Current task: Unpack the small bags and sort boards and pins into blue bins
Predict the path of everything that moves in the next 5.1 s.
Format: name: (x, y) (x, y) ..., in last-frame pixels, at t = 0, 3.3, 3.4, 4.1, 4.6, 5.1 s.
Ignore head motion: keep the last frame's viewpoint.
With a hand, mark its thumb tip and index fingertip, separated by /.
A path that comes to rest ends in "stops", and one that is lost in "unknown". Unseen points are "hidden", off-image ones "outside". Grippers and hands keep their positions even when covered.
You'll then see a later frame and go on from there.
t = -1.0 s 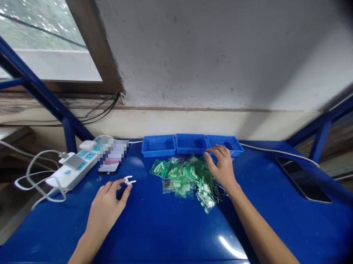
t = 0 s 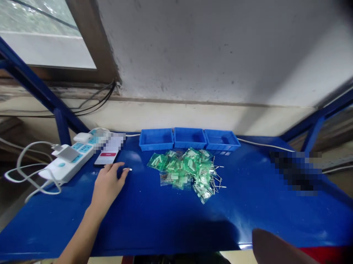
small bag with green board: (157, 161) (157, 161) (158, 161) (169, 169) (171, 172) (162, 134)
left hand: (126, 169)/(122, 164) (154, 167)/(147, 160) (155, 165)/(151, 161) (158, 169)/(164, 170) (161, 176)/(166, 179) (156, 165)/(153, 163)

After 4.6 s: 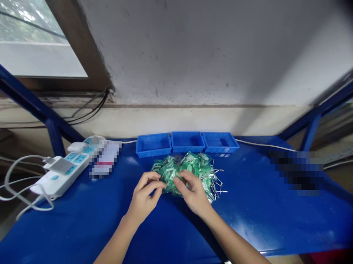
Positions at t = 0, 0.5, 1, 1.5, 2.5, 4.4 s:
small bag with green board: (170, 180) (159, 140) (155, 146) stops
small bag with green board: (159, 166) (159, 166) (162, 170) (162, 171) (168, 169) (158, 145)
left hand: (160, 184)/(165, 187) (155, 172)/(152, 169) (159, 169)/(156, 165) (158, 169)/(155, 166) (163, 172)/(166, 167) unknown
right hand: (176, 180)/(174, 183) (167, 151)/(165, 139) (169, 173)/(166, 170) (168, 176)/(166, 173) (173, 171)/(169, 177) unknown

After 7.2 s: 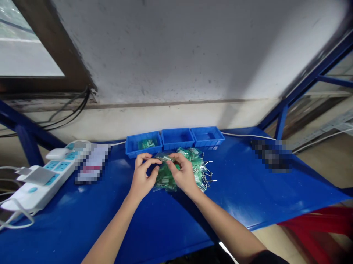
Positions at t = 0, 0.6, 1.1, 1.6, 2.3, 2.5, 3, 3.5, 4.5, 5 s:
small bag with green board: (164, 160) (165, 156) (146, 145) stops
small bag with green board: hidden hidden (161, 172) (162, 171) (166, 159) (171, 163) (167, 162) (166, 163) (163, 166) (167, 164)
left hand: (158, 165)/(160, 164) (161, 168)/(166, 163) (164, 172)/(160, 167) (161, 171)/(160, 175) (161, 164)/(160, 163) (163, 170)/(166, 171) (160, 163)/(161, 163) (164, 168)/(168, 170) (161, 165)/(161, 163) (160, 166)/(166, 167)
right hand: (169, 161)/(168, 158) (171, 157)/(170, 162) (162, 153)/(160, 148) (167, 164)/(165, 164) (174, 170)/(167, 167) (175, 162)/(171, 169) (174, 171)/(165, 166) (173, 167)/(167, 164) (173, 170)/(165, 171) (174, 169)/(169, 166)

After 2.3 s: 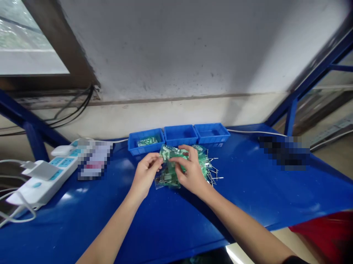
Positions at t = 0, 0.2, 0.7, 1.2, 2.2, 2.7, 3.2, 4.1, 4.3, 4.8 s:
small bag with green board: (168, 154) (173, 157) (169, 156) (168, 157) (165, 159) (169, 156) (140, 123) (147, 142) stops
left hand: (163, 159)/(162, 158) (165, 165)/(169, 166) (162, 157)/(163, 158) (166, 162)/(171, 165) (163, 159)/(163, 158) (162, 160)/(168, 162) (140, 136)/(140, 130) (168, 166)/(171, 167) (163, 160)/(166, 165) (165, 169)/(170, 167)
right hand: (177, 164)/(169, 161) (178, 156)/(174, 164) (177, 165)/(167, 160) (176, 161)/(169, 159) (175, 165)/(167, 165) (177, 163)/(171, 160) (178, 161)/(172, 158) (175, 164)/(176, 160) (175, 171)/(168, 169) (173, 162)/(170, 161)

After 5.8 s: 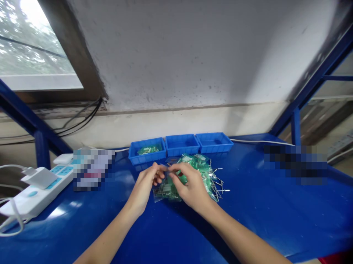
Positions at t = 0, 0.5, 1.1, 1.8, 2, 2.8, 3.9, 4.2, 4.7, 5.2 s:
blue plastic bin: (182, 144) (182, 144) (182, 144) (182, 144) (182, 144) (188, 156) stops
small clear bag of pins: (168, 170) (171, 167) (182, 146) hidden hidden hidden hidden hidden hidden hidden
small clear bag of pins: (160, 193) (160, 192) (159, 192) (171, 174) (166, 169) hidden hidden hidden hidden hidden
small bag with green board: hidden hidden hidden hidden (178, 171) (188, 174) stops
left hand: (158, 165)/(167, 171) (164, 176)/(170, 177) (164, 183)/(164, 182) (168, 181)/(173, 177) (170, 166)/(172, 165) (172, 143)/(176, 144) (181, 141)/(176, 140) (172, 132)/(172, 133) (172, 137)/(173, 136) (174, 135)/(176, 136)
right hand: (173, 175)/(167, 171) (172, 167)/(171, 176) (192, 153)/(190, 146) (175, 173)/(175, 178) (180, 170)/(178, 167) (191, 170)/(181, 163) stops

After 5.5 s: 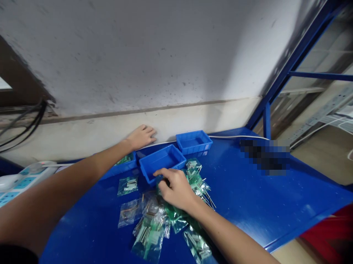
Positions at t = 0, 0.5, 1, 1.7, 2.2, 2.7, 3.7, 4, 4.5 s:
blue plastic bin: (120, 164) (120, 164) (120, 164) (120, 164) (109, 165) (117, 157) (109, 162) stops
blue plastic bin: (162, 162) (166, 160) (157, 146) (151, 152) stops
small bag with green board: (163, 186) (184, 162) (189, 149) (138, 187) (152, 172) (147, 178) (135, 195) (142, 186) (144, 182)
left hand: (151, 139)/(155, 142) (157, 168)/(159, 160) (148, 154)/(153, 152) (129, 189)/(130, 192) (119, 177)/(116, 165) (121, 167)/(122, 157) (128, 199)/(134, 195) (115, 187)/(125, 179) (95, 158)/(96, 157)
right hand: (164, 182)/(154, 176) (189, 159)/(181, 151) (194, 147)/(194, 140) (144, 201)/(134, 198) (154, 178)/(157, 184) (154, 182)/(147, 178) (138, 210)/(134, 203) (148, 188)/(151, 199) (153, 184)/(151, 191)

